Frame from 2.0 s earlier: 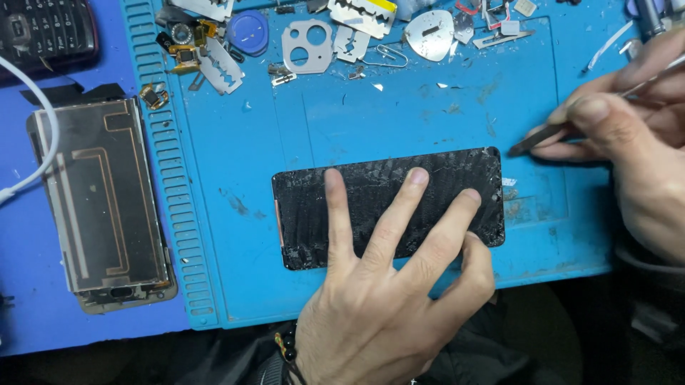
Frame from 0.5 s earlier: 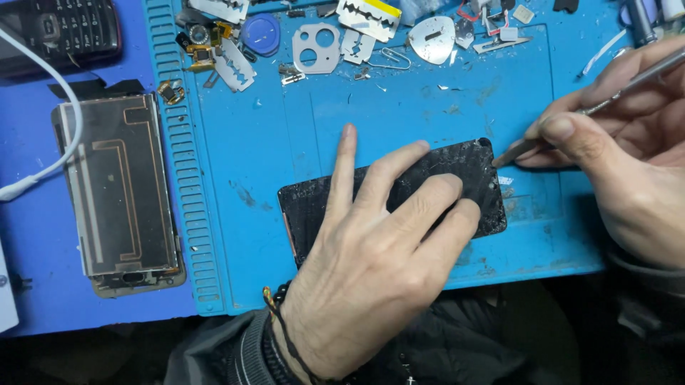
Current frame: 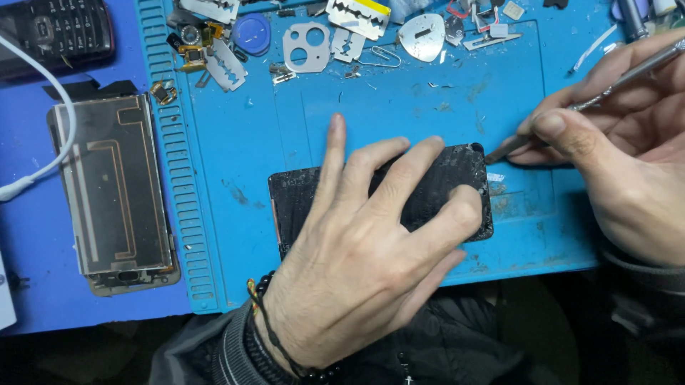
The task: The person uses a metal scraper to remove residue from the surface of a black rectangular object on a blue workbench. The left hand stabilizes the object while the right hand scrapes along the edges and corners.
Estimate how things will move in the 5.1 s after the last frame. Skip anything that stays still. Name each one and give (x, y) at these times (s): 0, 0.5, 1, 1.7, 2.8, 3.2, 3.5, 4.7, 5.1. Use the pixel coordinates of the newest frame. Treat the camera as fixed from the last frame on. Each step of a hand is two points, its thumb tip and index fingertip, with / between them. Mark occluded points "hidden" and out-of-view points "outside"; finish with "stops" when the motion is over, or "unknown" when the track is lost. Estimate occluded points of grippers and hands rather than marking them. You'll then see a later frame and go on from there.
metal scraper tool: (606, 94) (603, 101) (606, 100) (608, 97) (609, 96) (608, 100) (606, 101) (615, 90) (645, 68)
left hand: (454, 250)/(470, 203) (445, 247)/(443, 129) (447, 253)/(435, 142) (446, 248)/(438, 144) (446, 251)/(440, 147) (446, 251)/(438, 147) (445, 252)/(437, 146) (452, 251)/(447, 151) (456, 257)/(455, 143)
right hand: (549, 113)/(598, 71) (549, 116)/(550, 116) (549, 113)/(545, 125) (553, 117)/(597, 72) (548, 116)/(596, 77) (549, 125)/(596, 86) (551, 123)/(598, 84) (557, 106)/(606, 76) (562, 123)/(601, 87)

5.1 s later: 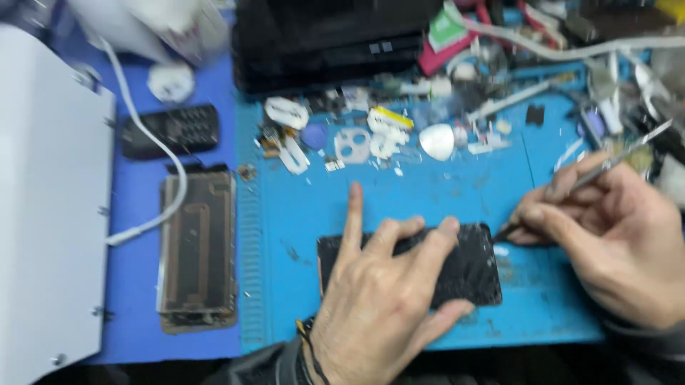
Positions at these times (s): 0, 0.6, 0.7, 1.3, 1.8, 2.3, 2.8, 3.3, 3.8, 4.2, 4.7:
metal scraper tool: (586, 179) (573, 168) (576, 167) (582, 163) (581, 164) (580, 164) (615, 158) (592, 164) (577, 165) (573, 173) (567, 143)
cracked black phone screen: (409, 272) (411, 265) (413, 263) (412, 261) (416, 263) (414, 261) (408, 259) (406, 267) (409, 266) (411, 268) (415, 254)
left hand: (462, 310)/(451, 222) (478, 297)/(451, 216) (479, 296)/(453, 214) (466, 297)/(458, 213) (483, 297)/(459, 213) (479, 296)/(458, 211) (465, 300)/(455, 213) (466, 311)/(457, 228) (472, 307)/(461, 225) (470, 311)/(461, 226) (448, 235)/(460, 211)
right hand: (539, 214)/(561, 190) (532, 200)/(544, 186) (536, 201)/(550, 185) (536, 197)/(549, 179) (535, 201)/(545, 184) (534, 200)/(544, 183) (553, 189)/(572, 149) (564, 188)/(570, 157) (551, 186)/(557, 155) (551, 193)/(560, 162) (531, 189)/(537, 170)

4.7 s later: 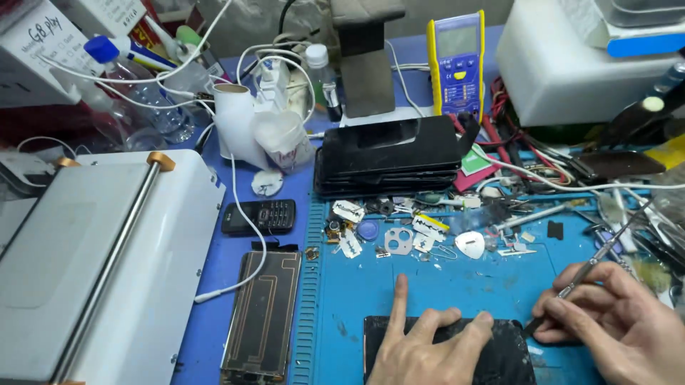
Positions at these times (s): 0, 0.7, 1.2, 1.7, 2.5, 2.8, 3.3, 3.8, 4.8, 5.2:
metal scraper tool: (585, 268) (581, 254) (582, 255) (582, 258) (566, 282) (568, 283) (572, 282) (574, 284) (584, 264) (582, 257)
cracked black phone screen: (447, 358) (443, 349) (442, 350) (441, 348) (450, 351) (446, 350) (438, 348) (437, 351) (445, 342) (441, 339)
left hand: (478, 344)/(487, 322) outside/(478, 309) outside/(478, 311) outside/(478, 305) outside/(487, 317) outside/(480, 313) outside/(477, 314) outside/(476, 318) (479, 333)/(486, 316) (472, 329)/(480, 308)
right hand: (557, 307)/(561, 289) (549, 295)/(549, 277) (548, 296)/(549, 280) (553, 299)/(554, 278) (545, 303)/(559, 279) (548, 299)/(558, 276) (551, 298)/(558, 276) (552, 299)/(560, 274) (553, 306)/(558, 284) (548, 299)/(548, 284)

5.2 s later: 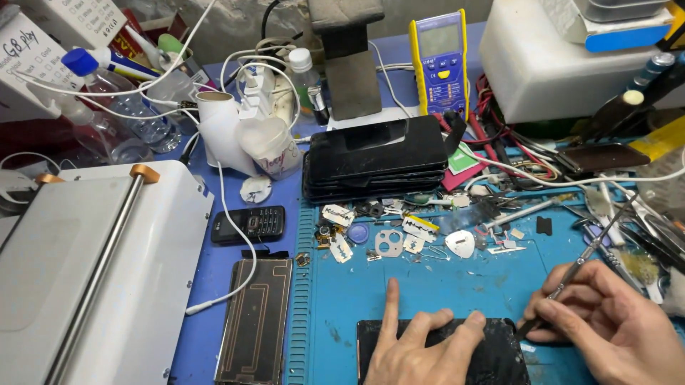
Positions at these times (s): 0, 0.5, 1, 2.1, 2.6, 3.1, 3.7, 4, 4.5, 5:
metal scraper tool: (578, 264) (576, 267) (578, 266) (566, 294) (562, 298) (567, 299) (566, 298) (562, 298) stops
left hand: (472, 344)/(478, 323) (471, 348)/(478, 323) (470, 354)/(478, 321) outside/(478, 325) outside/(476, 326) outside/(476, 324) outside/(472, 326) stops

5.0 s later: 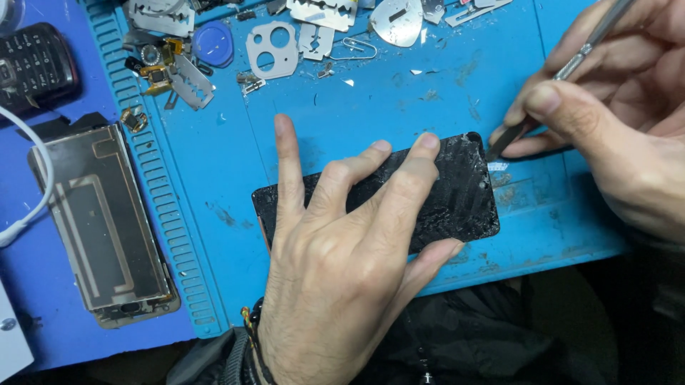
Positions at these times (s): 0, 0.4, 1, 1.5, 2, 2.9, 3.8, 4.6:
metal scraper tool: (585, 50) (575, 58) (578, 58) (578, 58) (577, 58) (572, 51) (578, 52) (639, 114)
cracked black phone screen: (376, 212) (376, 214) (375, 214) (374, 214) (373, 214) (372, 214) (372, 214) (358, 216)
left hand: (454, 249)/(427, 141) (455, 253)/(427, 142) (454, 254)/(426, 143) (453, 255)/(425, 145) (453, 255)/(425, 143) (455, 252)/(425, 145) (456, 254)/(424, 143) (439, 257)/(413, 156)
right hand: (535, 92)/(563, 46) (527, 100)/(550, 57) (531, 98)/(554, 54) (529, 100)/(559, 54) (528, 101)/(553, 50) (527, 90)/(555, 45) (531, 93)/(560, 37) (581, 132)/(584, 113)

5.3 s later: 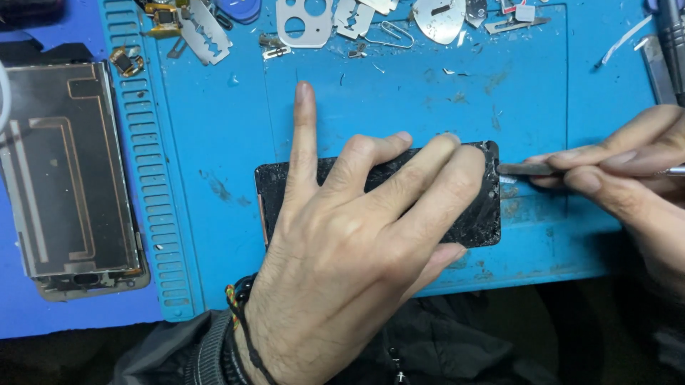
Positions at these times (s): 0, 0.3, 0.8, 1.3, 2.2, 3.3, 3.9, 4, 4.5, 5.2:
left hand: (455, 262)/(476, 160) (455, 262)/(466, 178) (455, 262)/(480, 143) (454, 260)/(471, 149) (453, 261)/(477, 149) stops
right hand: (590, 178)/(609, 151) (560, 180)/(536, 173) (559, 166)/(583, 158) (574, 165)/(581, 157) (554, 166)/(553, 165) (589, 164)/(621, 138) (568, 170)/(580, 168) (566, 169)/(578, 173) (568, 173)/(590, 179) (564, 167)/(572, 166)

